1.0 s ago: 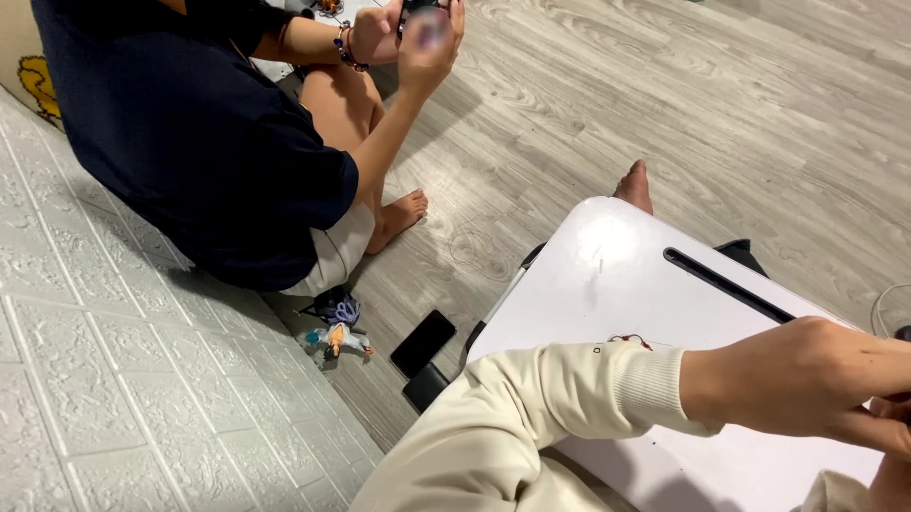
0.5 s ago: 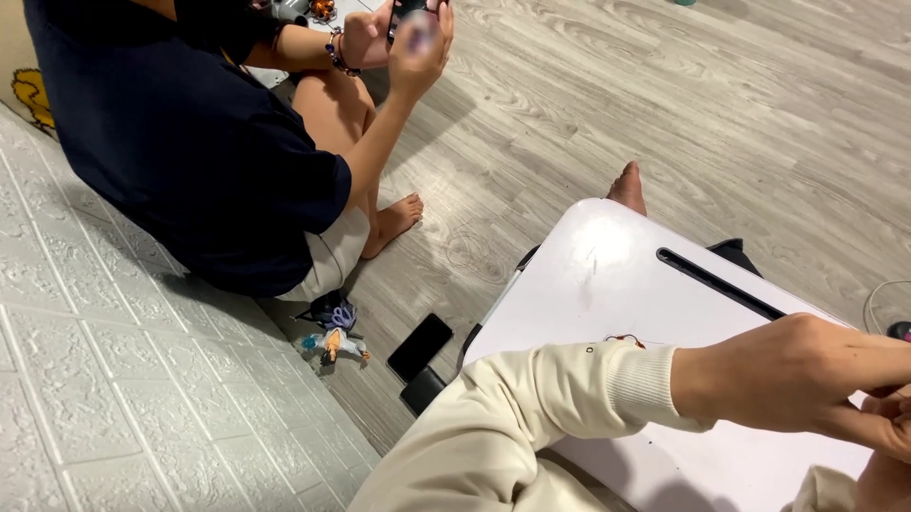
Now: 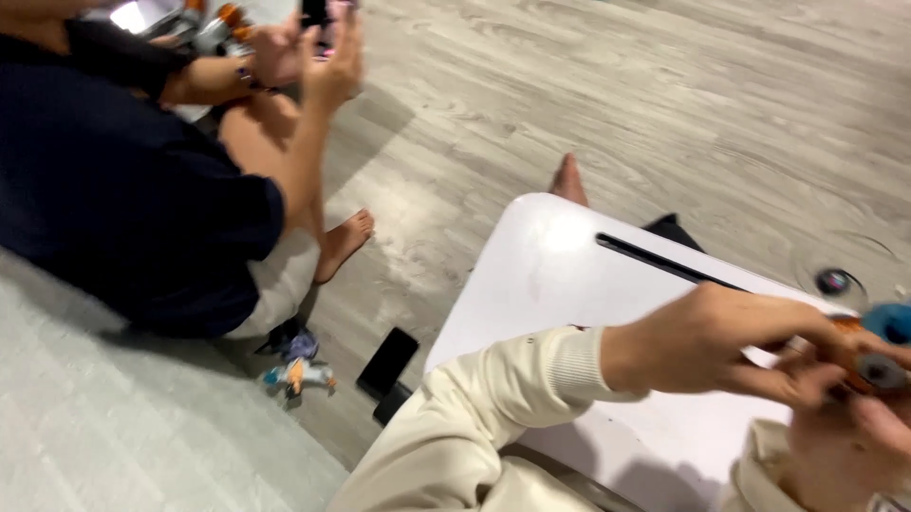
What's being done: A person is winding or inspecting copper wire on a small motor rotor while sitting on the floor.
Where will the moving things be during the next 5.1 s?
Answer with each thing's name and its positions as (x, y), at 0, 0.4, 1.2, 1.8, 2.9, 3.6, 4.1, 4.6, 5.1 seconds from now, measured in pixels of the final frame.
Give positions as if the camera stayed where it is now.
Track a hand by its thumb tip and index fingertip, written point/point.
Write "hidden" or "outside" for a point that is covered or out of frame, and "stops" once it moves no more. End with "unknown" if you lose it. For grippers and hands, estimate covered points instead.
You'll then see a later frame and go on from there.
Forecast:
small copper-wound motor rotor: (871, 370) (819, 355) (809, 363) (808, 359) (812, 354) (812, 366) (806, 358) (810, 365) (798, 376)
left hand: (817, 395)/(837, 360) (790, 366)/(792, 343) (792, 369)/(788, 356) (787, 354)/(786, 348) (804, 359)/(790, 350) (789, 358)/(781, 354) (798, 358)/(784, 352) (805, 364)/(791, 361) (781, 359)/(769, 357)
right hand: (866, 406)/(857, 342) (817, 387)/(840, 345) (806, 383)/(809, 349) (821, 380)/(806, 340) (802, 375)/(811, 326) (759, 389)/(798, 326) (792, 378)/(776, 312) (771, 388)/(777, 313) (729, 379)/(802, 309)

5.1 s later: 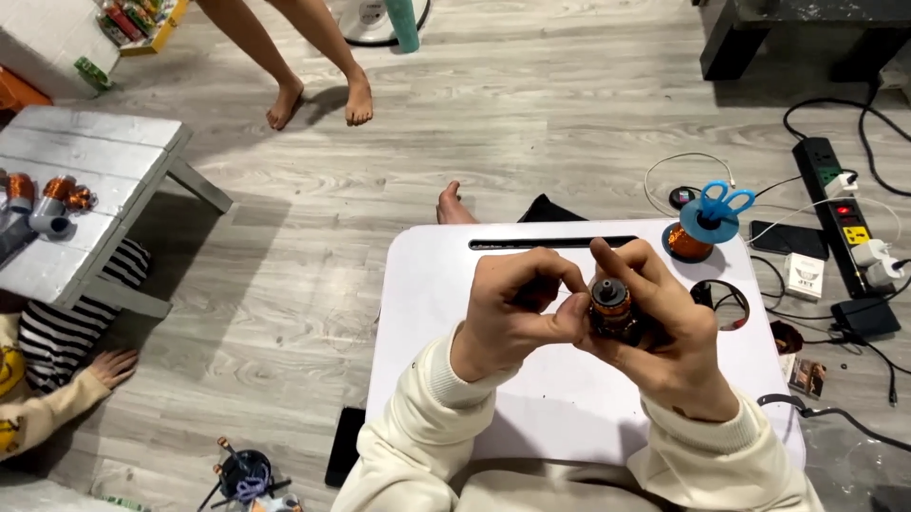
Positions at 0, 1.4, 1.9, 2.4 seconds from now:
small copper-wound motor rotor: (609, 303) (613, 285) (617, 277) (620, 286)
left hand: (589, 296)/(578, 299) (602, 305)/(588, 287) (599, 301)/(584, 289) (617, 312)/(596, 296)
right hand: (579, 327)/(589, 252) (628, 312)/(616, 267) (636, 296)/(621, 258) (625, 307)/(625, 276)

